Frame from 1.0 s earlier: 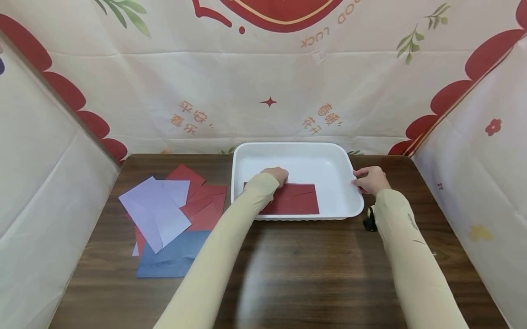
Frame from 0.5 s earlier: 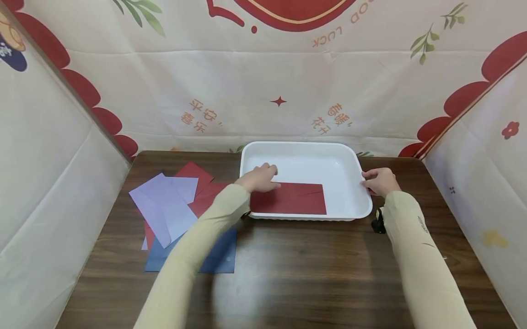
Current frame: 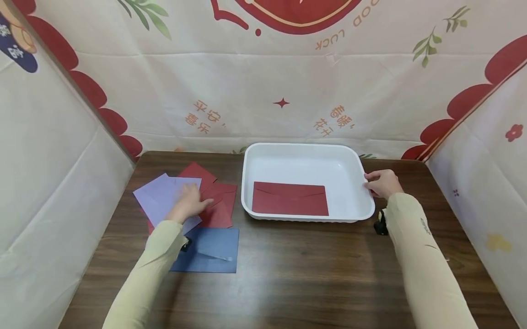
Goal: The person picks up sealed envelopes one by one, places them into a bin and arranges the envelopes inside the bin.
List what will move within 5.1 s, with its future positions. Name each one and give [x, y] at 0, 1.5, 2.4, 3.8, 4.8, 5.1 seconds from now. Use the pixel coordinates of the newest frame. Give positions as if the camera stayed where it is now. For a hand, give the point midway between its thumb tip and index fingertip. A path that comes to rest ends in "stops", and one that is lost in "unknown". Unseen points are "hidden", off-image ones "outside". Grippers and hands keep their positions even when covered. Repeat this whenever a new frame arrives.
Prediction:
lavender envelope: [163, 205] [191, 195] [199, 193] [205, 196] stops
dark blue envelope: [199, 250] [159, 253] [134, 221] [136, 217] stops
red envelope: [212, 208] [194, 237] [178, 230] stops
lavender envelope: [189, 184] [211, 199] [208, 215] stops
red envelope: hidden [213, 242] [191, 253] stops
red envelope: [198, 173] [231, 198] [224, 224] [226, 231] stops
left hand: [213, 197] [206, 196] [210, 197] [218, 186] [219, 184] [217, 180]

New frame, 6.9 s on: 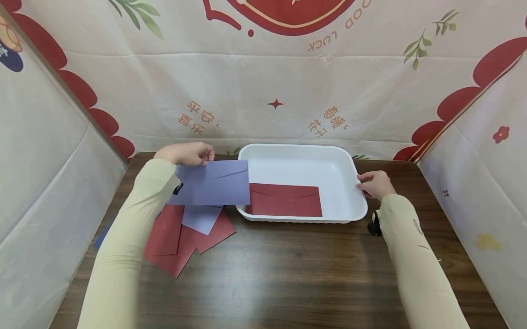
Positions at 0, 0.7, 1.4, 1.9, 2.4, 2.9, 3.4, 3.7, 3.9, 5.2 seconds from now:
lavender envelope: [209, 183] [246, 184] [281, 185] [288, 194] [285, 197] stops
left hand: [217, 163] [255, 164] [291, 164] [299, 173] [296, 178] [296, 181] [296, 182] [297, 181] [295, 182] [292, 186]

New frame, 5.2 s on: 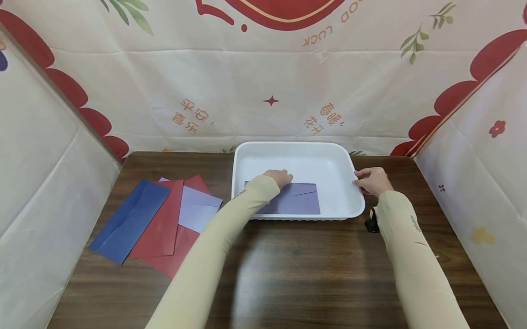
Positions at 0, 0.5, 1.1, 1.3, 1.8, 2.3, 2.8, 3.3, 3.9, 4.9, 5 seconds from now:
dark blue envelope: [131, 220] [131, 220] [131, 220] [127, 216] [133, 213] [155, 205] [164, 200] [168, 197] [180, 194] stops
red envelope: [161, 220] [161, 220] [161, 220] [161, 220] [166, 220] [174, 226] [180, 225] stops
lavender envelope: [197, 208] [197, 208] [197, 208] [197, 208] [198, 212] [208, 224] [209, 236] [208, 238] [210, 240] stops
red envelope: [170, 260] [170, 260] [170, 260] [170, 260] [170, 263] [169, 259] [164, 256] [163, 255] stops
red envelope: [197, 183] [197, 183] [197, 183] [197, 183] [214, 233] [216, 247] [205, 260] [203, 263] stops
left hand: [290, 185] [285, 180] [184, 183] [161, 193] [157, 203] [181, 196] [193, 198] [197, 196] [196, 180] [194, 186] [194, 186]

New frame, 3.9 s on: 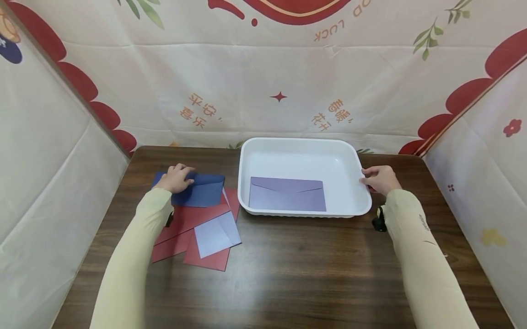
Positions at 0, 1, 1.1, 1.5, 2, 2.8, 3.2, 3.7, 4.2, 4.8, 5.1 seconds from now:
dark blue envelope: [188, 189] [189, 191] [189, 190] [189, 189] [191, 190] [191, 189] [185, 185] [181, 177] [189, 167] [219, 167] [239, 170]
left hand: [203, 176] [201, 181] [201, 181] [202, 180] [204, 180] [204, 179] [197, 172] [191, 161] [197, 147] [227, 148] [246, 152]

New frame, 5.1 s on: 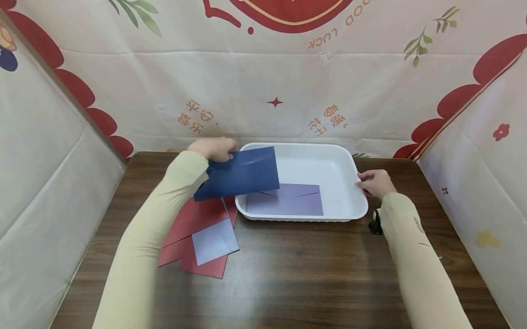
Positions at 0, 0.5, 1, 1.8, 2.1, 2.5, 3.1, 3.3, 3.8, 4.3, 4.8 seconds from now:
dark blue envelope: [236, 174] [257, 174] [267, 177] [282, 186] [282, 191] [284, 195] stops
left hand: [243, 157] [263, 156] [274, 159] [290, 167] [291, 173] [294, 178] [295, 182] stops

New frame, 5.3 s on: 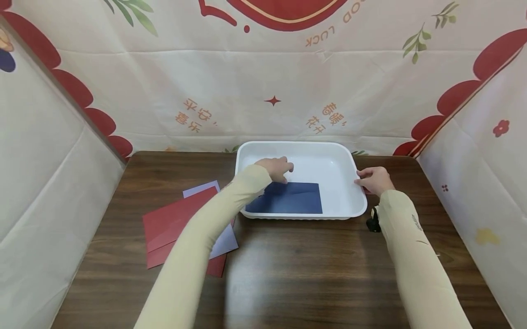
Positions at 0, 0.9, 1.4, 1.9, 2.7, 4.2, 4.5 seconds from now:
red envelope: [178, 219] [178, 219] [182, 217] [186, 221] [188, 218] [195, 210] [195, 210]
lavender envelope: [224, 241] [224, 241] [224, 241] [220, 220] [219, 226] stops
red envelope: [160, 255] [160, 255] [160, 255] [186, 258] [182, 255] stops
red envelope: [217, 266] [217, 266] [217, 266] [226, 245] stops
left hand: [297, 178] [216, 204] [207, 220] [209, 215] [206, 208] [214, 207] [210, 197]

